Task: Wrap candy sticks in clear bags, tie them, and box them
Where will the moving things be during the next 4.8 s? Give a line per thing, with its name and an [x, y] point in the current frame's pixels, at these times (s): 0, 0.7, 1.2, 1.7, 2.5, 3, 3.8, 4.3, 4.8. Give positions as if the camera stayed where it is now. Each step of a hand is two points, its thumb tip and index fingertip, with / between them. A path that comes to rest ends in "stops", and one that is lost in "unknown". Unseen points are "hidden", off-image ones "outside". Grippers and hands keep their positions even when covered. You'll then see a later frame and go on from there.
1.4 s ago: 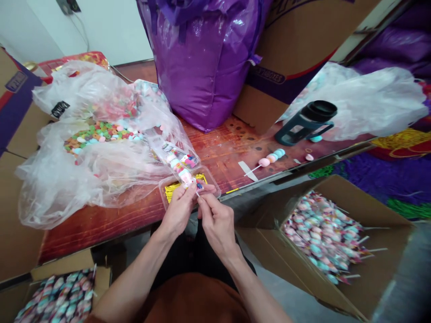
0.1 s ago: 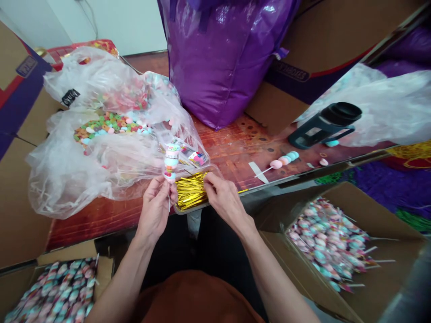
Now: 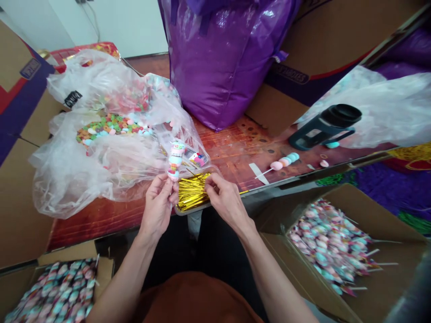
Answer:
wrapped pastel candy stick: [176, 161] [200, 165] [211, 169] [217, 173] [218, 166] [225, 169] hidden hidden hidden
small clear printed candy bag: hidden hidden hidden hidden hidden hidden [188, 153] [220, 178] [220, 181]
gold twist tie: [204, 189] [195, 183] [199, 188] [206, 193] [215, 194] [227, 198] hidden hidden hidden
left hand: [178, 180]/[172, 179] [196, 178]/[192, 181] [203, 183]/[197, 188] [211, 190]/[210, 189] [214, 177]/[221, 184] [238, 193]/[235, 200] [191, 150]/[188, 154] [226, 181]/[217, 183] [228, 175]/[218, 177]
right hand: [208, 185]/[204, 188] [201, 191]/[201, 194] [204, 187]/[205, 193] [209, 190]/[206, 190] [225, 188]/[219, 193] [233, 201]/[224, 203] [281, 202]/[282, 198] [233, 184]/[230, 191] [248, 186]/[244, 207]

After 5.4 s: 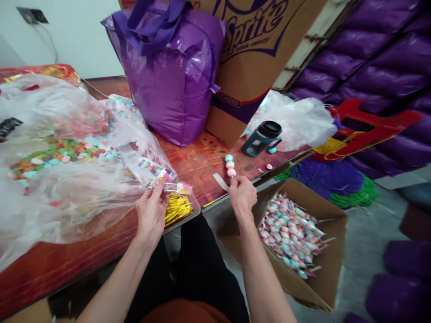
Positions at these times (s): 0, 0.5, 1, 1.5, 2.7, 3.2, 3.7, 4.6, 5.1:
pink and blue marshmallow candy stick: [230, 167] [201, 199] [199, 206] [192, 207] [169, 187] [113, 203] [126, 194] [168, 186] [170, 189]
small clear printed candy bag: [172, 188] [163, 186] [161, 190] [170, 196] [170, 186] [116, 201] [129, 193] [169, 186] [171, 188]
gold twist tie: hidden hidden hidden hidden hidden hidden hidden [159, 203] [168, 208]
left hand: [164, 178]/[160, 186] [156, 179]/[154, 185] [156, 182]/[153, 186] [166, 185]/[164, 187] [183, 204]/[185, 198] [130, 223]/[136, 218] [134, 213]/[133, 215] unknown
right hand: [232, 179]/[229, 182] [224, 215]/[220, 220] [225, 220]/[222, 223] [216, 220]/[214, 225] [182, 208]/[180, 211] [153, 227]/[152, 243] [168, 199]/[164, 199] [164, 204]/[167, 212] [172, 207]/[175, 212]

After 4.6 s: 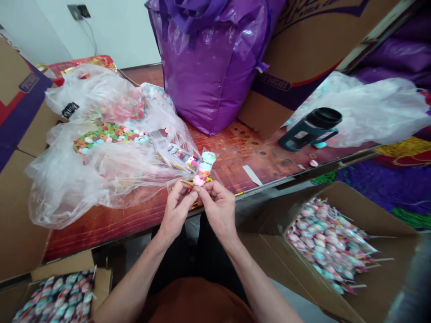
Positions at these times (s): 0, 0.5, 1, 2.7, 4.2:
pink and blue marshmallow candy stick: [203, 170] [205, 172] [211, 176] [284, 217] hidden
small clear printed candy bag: [203, 170] [205, 172] [211, 176] [284, 217] hidden
gold twist tie: [192, 185] [201, 191] [205, 195] [287, 236] hidden
clear tray of gold twist ties: [195, 194] [195, 194] [195, 194] [195, 194] [269, 228]
right hand: [197, 187]/[199, 195] [205, 190]/[207, 196] [207, 194]/[212, 202] [299, 240]/[285, 242] [307, 252]/[296, 253]

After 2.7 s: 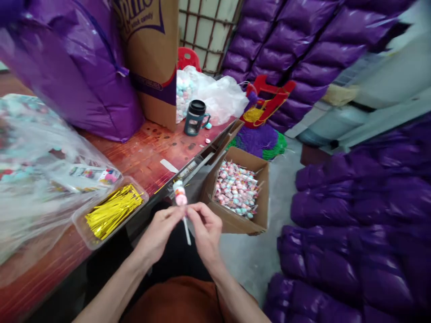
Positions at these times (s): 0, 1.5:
clear tray of gold twist ties: [112, 212] [185, 207]
left hand: [187, 206]/[191, 215] [152, 202]/[149, 196]
right hand: [191, 207]/[185, 214] [210, 210]/[207, 215]

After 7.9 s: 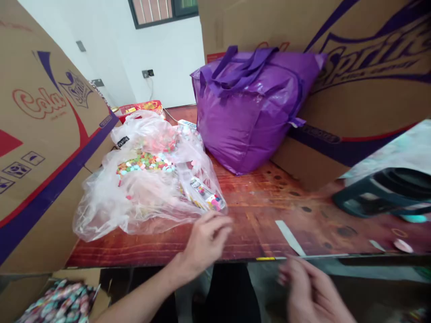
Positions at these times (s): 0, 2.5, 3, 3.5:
stack of clear printed candy bags: [204, 194] [194, 192] [194, 197] [182, 203]
left hand: [229, 227]/[236, 225] [200, 210]/[189, 190] unknown
right hand: [287, 263]/[287, 255] [184, 202]/[191, 190] [190, 202]/[193, 194] [179, 218]/[180, 203]

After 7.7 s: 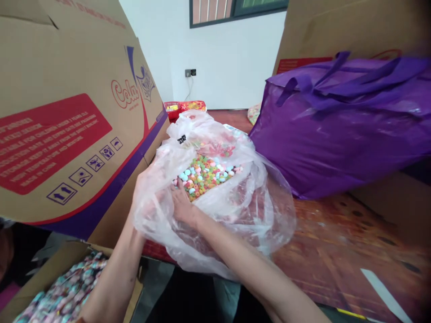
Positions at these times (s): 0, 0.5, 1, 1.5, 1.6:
large translucent plastic bag of colorful candies: [209, 197] [204, 196] [201, 208] [208, 201] [206, 201]
right hand: [166, 200]/[159, 194] [192, 194]/[193, 191] [207, 191]/[206, 187] [233, 157]/[236, 139] [240, 158]/[244, 139]

